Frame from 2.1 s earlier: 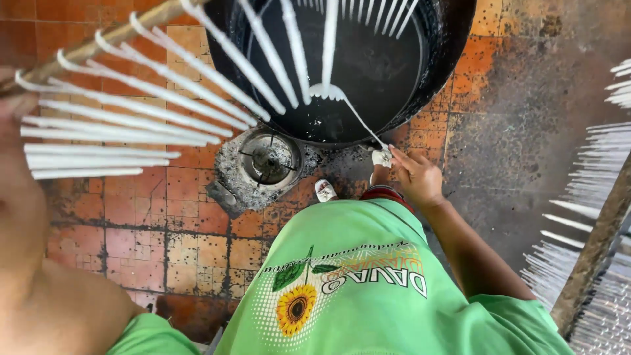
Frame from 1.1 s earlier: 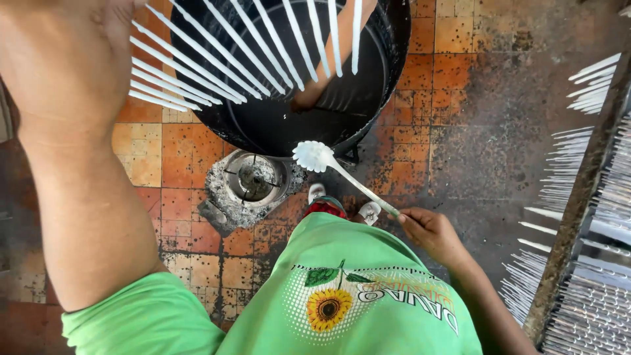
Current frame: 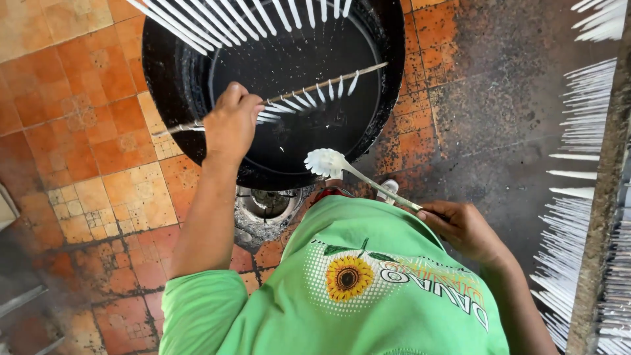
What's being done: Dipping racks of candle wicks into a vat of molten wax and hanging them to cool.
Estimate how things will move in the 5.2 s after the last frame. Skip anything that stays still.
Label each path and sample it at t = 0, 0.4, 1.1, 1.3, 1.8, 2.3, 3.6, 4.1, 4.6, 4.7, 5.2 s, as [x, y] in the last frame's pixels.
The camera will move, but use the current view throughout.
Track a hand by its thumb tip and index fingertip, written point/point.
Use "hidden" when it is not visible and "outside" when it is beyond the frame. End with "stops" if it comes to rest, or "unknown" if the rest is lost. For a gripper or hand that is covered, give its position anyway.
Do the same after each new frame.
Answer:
wooden rod with hanging white candles: [281, 103] [286, 99] [291, 98] [288, 95] [267, 86] [243, 107] [262, 105] [245, 99] [217, 112] [216, 109] [230, 99]
wax-coated pasta spoon: [365, 179] [360, 168] [360, 166] [366, 168] [384, 177] [383, 184] [388, 182] [386, 179] [383, 174] stops
left hand: [263, 106]/[257, 105] [271, 102]/[270, 102] [278, 101]/[275, 101] [273, 100]/[271, 99] [246, 80]/[235, 86] [209, 81]/[192, 95] [203, 60]/[180, 79] [189, 65]/[159, 80] [136, 71]/[110, 87] [134, 67]/[106, 85] [139, 56]/[115, 78]
right hand: [421, 213]/[410, 211] [412, 211]/[404, 206] [405, 212]/[399, 206] [415, 215]/[408, 209] [427, 217]/[421, 217] [433, 220]/[430, 212] [437, 215]/[432, 206] [436, 212]/[431, 201] [436, 206]/[429, 197] stops

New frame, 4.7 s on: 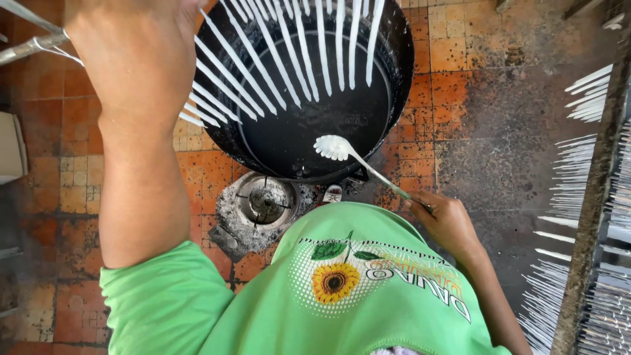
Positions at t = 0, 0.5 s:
wooden rod with hanging white candles: [242, 49] [254, 46]

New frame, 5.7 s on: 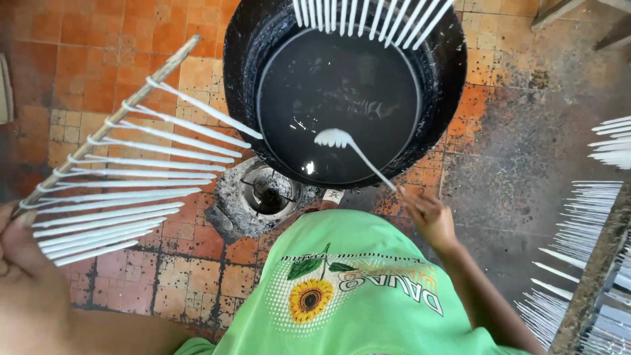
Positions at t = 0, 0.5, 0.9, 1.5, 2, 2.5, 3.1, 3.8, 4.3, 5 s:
wooden rod with hanging white candles: [113, 173] [223, 134] [278, 102] [329, 96] [346, 97] [363, 107] [351, 117] [345, 105] [345, 106] [367, 88]
wax-coated pasta spoon: [367, 162] [386, 180] [448, 199] [552, 206] [574, 209] [561, 204] [535, 198] [500, 201] [500, 207] [539, 204]
left hand: [12, 220]/[19, 207] [127, 130]/[128, 129] [240, 54]/[194, 60] [303, 54]/[275, 55] [322, 49]/[309, 53] [345, 76]/[323, 73] [339, 112]/[333, 110] [335, 104]/[331, 104] [335, 105]/[333, 104] [351, 70]/[337, 71]
right hand: [408, 202]/[404, 195] [417, 222]/[415, 211] [460, 261]/[455, 255] [494, 256]/[490, 264] [509, 260]/[496, 269] [492, 257]/[487, 264] [475, 247]/[476, 255] [448, 245]/[451, 253] [447, 249]/[448, 256] [478, 253]/[481, 261]

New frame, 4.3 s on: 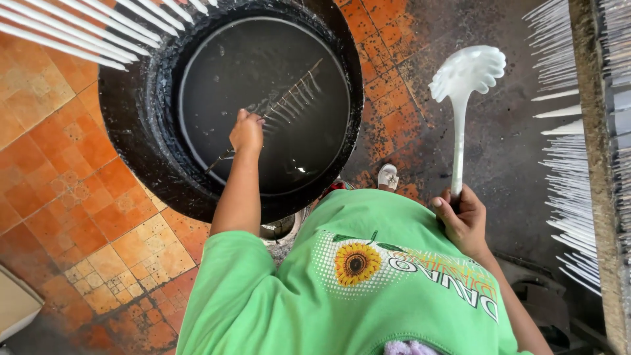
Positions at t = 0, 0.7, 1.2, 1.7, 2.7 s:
wooden rod with hanging white candles: [272, 114] [253, 136] [237, 212] [236, 218] [245, 193]
wax-coated pasta spoon: [459, 128] [488, 115] [494, 117] [481, 128] [472, 119]
left hand: [262, 122]/[261, 121] [224, 136]/[213, 147] [185, 196]/[177, 234] [164, 208]/[147, 240] [203, 181]/[187, 211]
right hand: [438, 199]/[443, 204] [463, 193]/[471, 198] [473, 201]/[478, 203] [473, 205]/[478, 209] [464, 199]/[469, 204]

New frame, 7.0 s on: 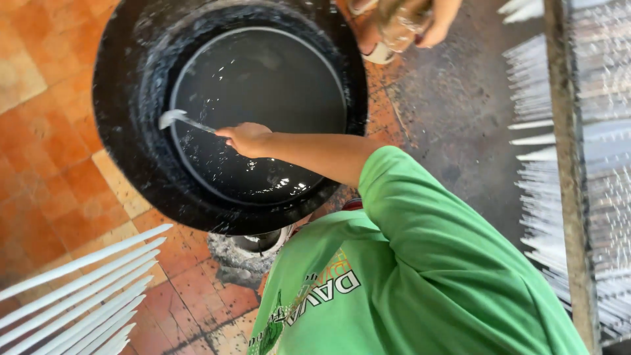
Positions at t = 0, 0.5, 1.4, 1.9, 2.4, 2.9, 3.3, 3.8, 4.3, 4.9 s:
wooden rod with hanging white candles: hidden hidden [227, 104] [261, 117] [263, 119] [228, 95] [197, 113] [198, 135] [207, 133] [222, 142]
wax-coated pasta spoon: [193, 123] [277, 99] [356, 172] [356, 166] [361, 165] [370, 174] [369, 178] [370, 173] [377, 176] [385, 169]
right hand: [229, 141]/[217, 133] [311, 125]/[302, 115] [408, 210]/[401, 195] [404, 206]/[397, 192] [406, 205]/[401, 190] [420, 210]/[406, 188] [428, 214]/[415, 196] [432, 207]/[419, 191] [434, 208]/[423, 191] [443, 200]/[432, 185]

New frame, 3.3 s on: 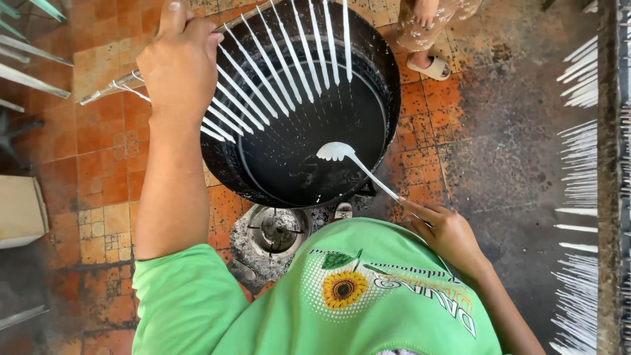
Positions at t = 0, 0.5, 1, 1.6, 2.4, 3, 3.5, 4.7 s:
wooden rod with hanging white candles: [246, 64] [241, 74] [248, 78] [259, 96] [294, 125] [297, 127] [275, 95] [269, 116]
wax-coated pasta spoon: [367, 173] [369, 170] [374, 174] [386, 174] [380, 183] [376, 184] [395, 188] [404, 200]
left hand: [218, 33]/[209, 36] [208, 38]/[201, 45] [218, 47]/[204, 48] [237, 77]/[224, 74] [283, 125]/[280, 126] [288, 128]/[286, 129] [258, 79]/[245, 81] [248, 85]/[242, 90]
right hand: [411, 221]/[402, 200] [417, 217]/[409, 198] [419, 219]/[412, 199] [431, 217]/[424, 199] [414, 226]/[410, 210] [409, 227]/[405, 211] [438, 232]/[429, 215] [454, 241]/[445, 226]

